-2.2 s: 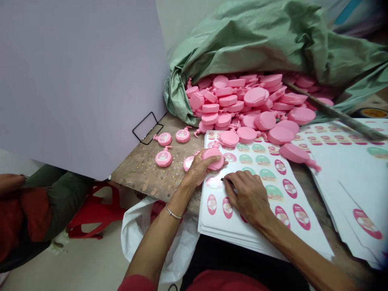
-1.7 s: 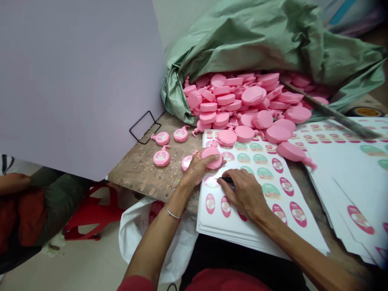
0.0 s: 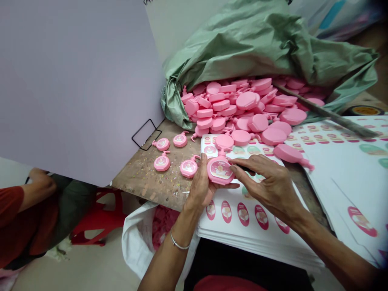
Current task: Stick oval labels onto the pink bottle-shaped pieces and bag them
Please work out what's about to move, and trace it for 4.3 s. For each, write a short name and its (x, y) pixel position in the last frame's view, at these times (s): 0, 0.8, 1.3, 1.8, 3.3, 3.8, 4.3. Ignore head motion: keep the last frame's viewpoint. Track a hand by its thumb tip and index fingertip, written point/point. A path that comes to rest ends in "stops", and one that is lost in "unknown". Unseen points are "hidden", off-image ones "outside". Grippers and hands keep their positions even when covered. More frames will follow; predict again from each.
pink bottle-shaped piece: (220, 170) (224, 181) (164, 178) stops
pink bottle-shaped piece: (224, 142) (224, 142) (223, 141) (210, 147) (217, 158) stops
small black blade tool: (244, 168) (241, 152) (232, 140) hidden (246, 156) stops
pink oval label: (221, 170) (221, 178) (163, 177) stops
left hand: (205, 153)/(226, 156) (230, 181)/(224, 169) (187, 154)/(184, 148) (212, 135)/(213, 137) (203, 144)/(221, 146) stops
right hand: (233, 169)/(229, 163) (224, 164)/(238, 138) (224, 147)/(232, 135) unknown

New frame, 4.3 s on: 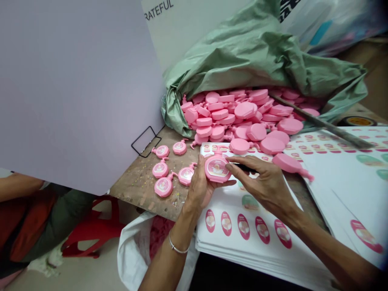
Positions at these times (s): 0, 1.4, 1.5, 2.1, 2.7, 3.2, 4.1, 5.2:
pink bottle-shaped piece: (218, 168) (179, 160) stops
pink bottle-shaped piece: (287, 163) (259, 188) (242, 177) (210, 166) (214, 164) (219, 169) hidden (177, 150)
small black blade tool: (244, 168) (263, 164) (241, 162) (238, 161) (238, 166) (251, 164) (247, 165) (244, 145)
pink oval label: hidden hidden hidden (225, 157) (225, 157) (224, 165) (223, 168) hidden
left hand: (202, 154)/(220, 154) (243, 183)/(245, 183) (228, 169)/(230, 168) (211, 160)/(209, 157) (219, 157)/(216, 157) (207, 153)/(221, 155) unknown
right hand: (228, 166)/(225, 160) (257, 187)/(248, 161) (249, 178)/(238, 160) (240, 159)/(239, 163) (233, 165)/(236, 167) (235, 160)/(232, 159) (233, 164)/(229, 160) (236, 154)/(243, 143)

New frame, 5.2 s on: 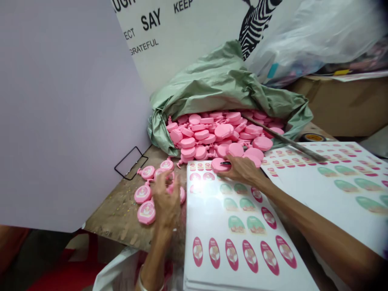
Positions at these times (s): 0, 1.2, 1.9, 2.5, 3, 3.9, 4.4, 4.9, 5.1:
pink bottle-shaped piece: (221, 165) (186, 179) (193, 174) (192, 173) (197, 181) (202, 188) stops
small black blade tool: (226, 164) (211, 184) (209, 186) (206, 185) (223, 180) (223, 186) stops
pink oval label: hidden (207, 178) hidden hidden (201, 181) (202, 188) stops
left hand: (178, 175)/(173, 172) (189, 171)/(189, 170) (195, 167)/(197, 167) (194, 165)/(196, 166) (187, 166)/(201, 167) (188, 173)/(205, 172) stops
right hand: (220, 173)/(225, 162) (210, 182)/(211, 184) (206, 184)/(206, 186) (201, 187)/(205, 186) (210, 179)/(207, 172) (212, 186)/(210, 183) stops

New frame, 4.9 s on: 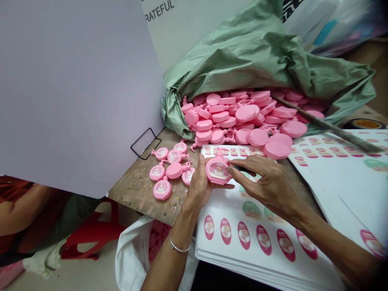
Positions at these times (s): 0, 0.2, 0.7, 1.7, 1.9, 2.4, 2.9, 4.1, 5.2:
pink bottle-shaped piece: (219, 171) (219, 170) (219, 170) (178, 168) stops
pink bottle-shaped piece: (277, 150) (277, 150) (277, 150) (282, 151) (278, 158) (198, 173) (215, 194) (216, 162) (228, 168)
small black blade tool: (245, 170) (245, 169) (246, 168) (298, 150) (293, 181) (235, 186) (247, 163) (263, 152) (257, 162)
pink oval label: hidden hidden hidden hidden hidden hidden (228, 165) (237, 150) (228, 166)
left hand: (203, 153)/(222, 155) (202, 153)/(223, 156) (225, 166)/(225, 159) (201, 164)/(197, 162) (252, 169)/(253, 170) (203, 167)/(201, 164) (222, 184)/(215, 181) (211, 149)/(217, 153) (211, 149)/(231, 156)
right hand: (232, 169)/(228, 166) (232, 169)/(227, 166) (233, 166)/(230, 163) (271, 154)/(289, 150) (288, 156)/(280, 170) (235, 186)/(226, 186) (245, 162)/(246, 163) (245, 151)/(245, 152) (240, 161)/(235, 158)

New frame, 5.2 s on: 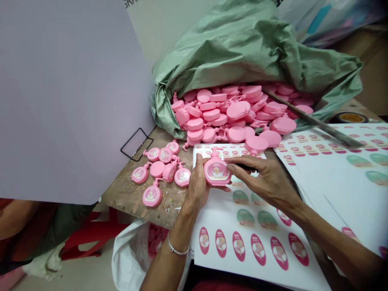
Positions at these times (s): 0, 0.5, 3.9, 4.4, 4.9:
pink bottle-shaped piece: (217, 171) (217, 171) (156, 172) stops
pink bottle-shaped piece: (256, 144) (256, 144) hidden (198, 173) (193, 175)
small black blade tool: (244, 167) (245, 168) (214, 165) (213, 161) (223, 147)
pink oval label: (217, 171) (217, 171) (156, 171) stops
pink oval label: hidden hidden hidden (202, 159) (207, 151)
right hand: (228, 167)/(224, 162) (229, 167)/(224, 162) (212, 163)/(214, 166) (207, 162)/(213, 163) (214, 149)/(220, 156)

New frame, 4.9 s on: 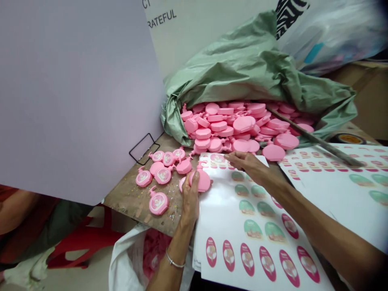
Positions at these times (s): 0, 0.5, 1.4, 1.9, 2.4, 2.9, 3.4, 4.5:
pink bottle-shaped piece: (184, 167) (184, 167) (184, 167) (184, 167) (184, 167) (184, 167) (184, 167) (157, 217)
pink bottle-shaped piece: (201, 181) (213, 184) (214, 184) (215, 183) (215, 182) (215, 184) (154, 194) (138, 266)
pink bottle-shaped piece: (184, 184) (184, 184) (184, 184) (184, 184) (184, 184) (184, 184) (184, 184) (166, 246)
small black blade tool: (232, 156) (242, 181) (241, 181) (242, 181) (243, 180) (250, 166) (237, 178) (232, 184)
pink oval label: (218, 158) (215, 183) (214, 182) (215, 181) (215, 181) (215, 182) (154, 192) (137, 268)
white woven sack: (144, 259) (144, 259) (144, 259) (144, 259) (144, 259) (144, 259) (144, 259) outside
left hand: (199, 172)/(199, 169) (200, 173)/(216, 172) (200, 172)/(214, 171) (200, 172)/(216, 171) (206, 172)/(215, 170) (220, 181)/(218, 175) (153, 185)/(154, 182) (125, 242)/(143, 238)
right hand: (224, 157)/(229, 164) (224, 181)/(221, 177) (224, 179)/(221, 175) (224, 178)/(222, 175) (224, 177)/(223, 174) (230, 174)/(235, 155) (241, 175)/(239, 176) (170, 248)/(150, 225)

